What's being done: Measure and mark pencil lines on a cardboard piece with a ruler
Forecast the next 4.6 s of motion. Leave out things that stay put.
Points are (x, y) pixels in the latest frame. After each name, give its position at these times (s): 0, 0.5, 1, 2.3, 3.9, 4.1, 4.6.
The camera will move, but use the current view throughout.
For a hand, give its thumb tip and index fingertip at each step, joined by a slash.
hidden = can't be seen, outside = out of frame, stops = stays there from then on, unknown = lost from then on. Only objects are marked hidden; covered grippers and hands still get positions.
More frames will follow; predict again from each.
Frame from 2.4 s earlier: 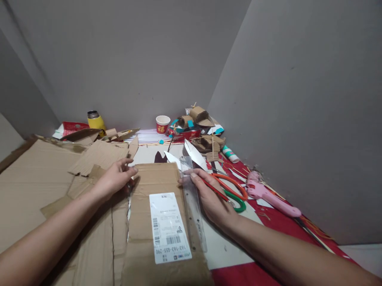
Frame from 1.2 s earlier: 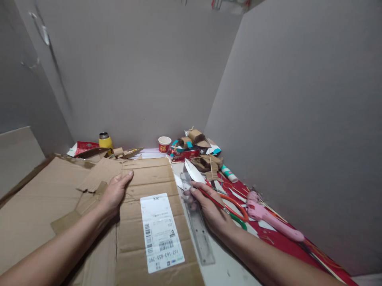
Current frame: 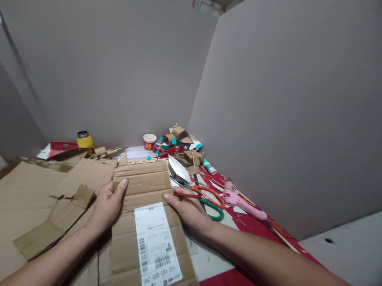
cardboard piece with white shipping label: (149, 225) (149, 226) (149, 223) (149, 220) hidden (140, 234) (142, 233)
clear plastic ruler: (190, 238) (190, 238) (190, 238) (190, 238) (179, 218) (177, 216) (176, 213)
red pencil: (191, 195) (189, 197) (189, 186) (192, 188) (198, 234) (187, 226) (194, 227)
right hand: (165, 195)/(160, 195) (162, 194)/(161, 196) (160, 181)/(156, 180) (163, 177)/(156, 175) (183, 231)/(181, 207) (179, 230)/(176, 201) (188, 219)/(176, 200)

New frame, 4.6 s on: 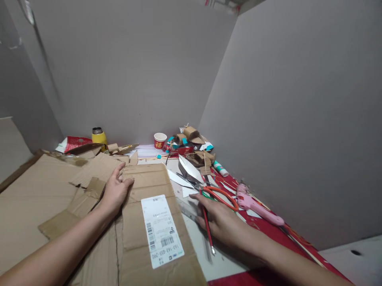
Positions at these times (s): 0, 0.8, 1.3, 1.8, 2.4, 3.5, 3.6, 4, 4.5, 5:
cardboard piece with white shipping label: (156, 226) (176, 233) (179, 231) (175, 236) (175, 238) (168, 228) stops
clear plastic ruler: (190, 210) (197, 201) (164, 213) (160, 211) (160, 211) (160, 194) (159, 188) (166, 179) (164, 185) (161, 177)
red pencil: (207, 226) (217, 205) (186, 229) (202, 215) (200, 223) (195, 236) (196, 234) (197, 226) (196, 227) (195, 230)
left hand: (135, 178)/(125, 163) (149, 189)/(147, 176) (158, 190)/(147, 176) (156, 190)/(147, 175) (156, 191)/(147, 175) (145, 180)/(133, 166) (142, 175)/(132, 165) (148, 183)/(141, 173) (139, 194)/(142, 198) (144, 189)/(143, 188)
right hand: (200, 217)/(188, 198) (194, 194)/(190, 185) (167, 212)/(163, 193) (186, 205)/(184, 185) (186, 219)/(182, 190) (182, 240)/(174, 201) (183, 235)/(177, 197) (184, 221)/(179, 191) (184, 222)/(177, 193) (184, 224)/(176, 197)

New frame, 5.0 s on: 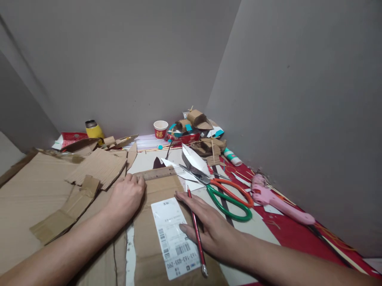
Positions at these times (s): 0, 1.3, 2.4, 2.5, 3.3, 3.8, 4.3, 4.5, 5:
clear plastic ruler: (156, 174) (165, 186) (162, 192) (160, 189) (161, 178) (159, 176) stops
red pencil: (197, 232) (208, 210) (194, 201) (191, 199) (192, 184) (188, 185) stops
left hand: (140, 186)/(141, 184) (158, 202)/(158, 196) (134, 170)/(135, 163) (134, 170)/(135, 163) (140, 177)/(141, 169) (138, 171)/(143, 169) (147, 168)/(146, 170) (149, 169)/(146, 173) (149, 177)/(146, 172)
right hand: (184, 224)/(176, 194) (193, 197)/(188, 178) (184, 196)/(176, 179) (180, 194)/(172, 179) (187, 178)/(173, 173) (182, 177)/(169, 171) stops

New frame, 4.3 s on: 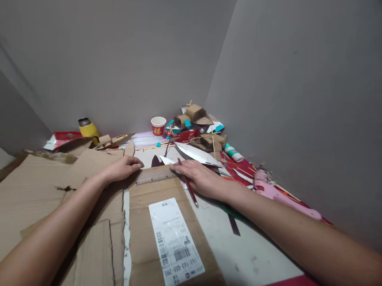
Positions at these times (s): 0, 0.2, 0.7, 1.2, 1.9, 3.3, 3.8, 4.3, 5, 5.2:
red pencil: (188, 184) (189, 184) (188, 183) (190, 182) (188, 180) (187, 180) (186, 179) (221, 165) (186, 155) (186, 156)
left hand: (145, 167)/(144, 169) (146, 168)/(144, 172) (147, 177)/(144, 171) (146, 176)/(143, 170) (146, 173)/(146, 173) (146, 175)/(143, 172) (147, 174)/(143, 172) (147, 176)/(143, 173) stops
right hand: (181, 176)/(169, 170) (181, 177)/(169, 171) (181, 174)/(169, 169) (180, 175)/(173, 168) (179, 173)/(171, 166) (179, 172)/(168, 166) (177, 172)/(168, 165) (191, 151)/(180, 143) (164, 160)/(168, 163) (164, 160)/(167, 163)

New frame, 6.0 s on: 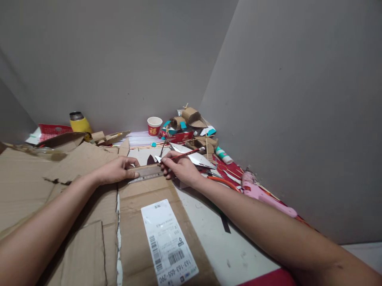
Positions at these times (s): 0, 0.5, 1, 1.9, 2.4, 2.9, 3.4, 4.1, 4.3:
left hand: (144, 176)/(138, 174) (139, 175)/(143, 171) (144, 184)/(151, 177) (145, 186)/(149, 183) (142, 187)/(147, 186) (141, 189)/(148, 182) (141, 189)/(148, 182) (141, 191)/(151, 177) (147, 200)/(146, 182)

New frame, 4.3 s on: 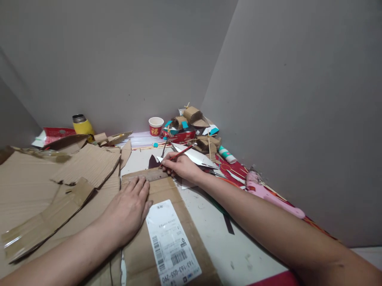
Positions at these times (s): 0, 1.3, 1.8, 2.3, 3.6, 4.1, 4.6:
clear plastic ruler: (153, 176) (142, 181) (142, 183) (142, 183) (141, 183) (142, 182) (147, 178)
red pencil: (180, 153) (147, 158) (144, 161) (144, 161) (144, 161) (144, 159) (175, 179)
right hand: (162, 163)/(164, 165) (132, 171)/(133, 172) (132, 173)/(132, 175) (131, 173)/(132, 175) (131, 172)/(132, 175) (130, 171)/(131, 174) (174, 173)/(164, 165)

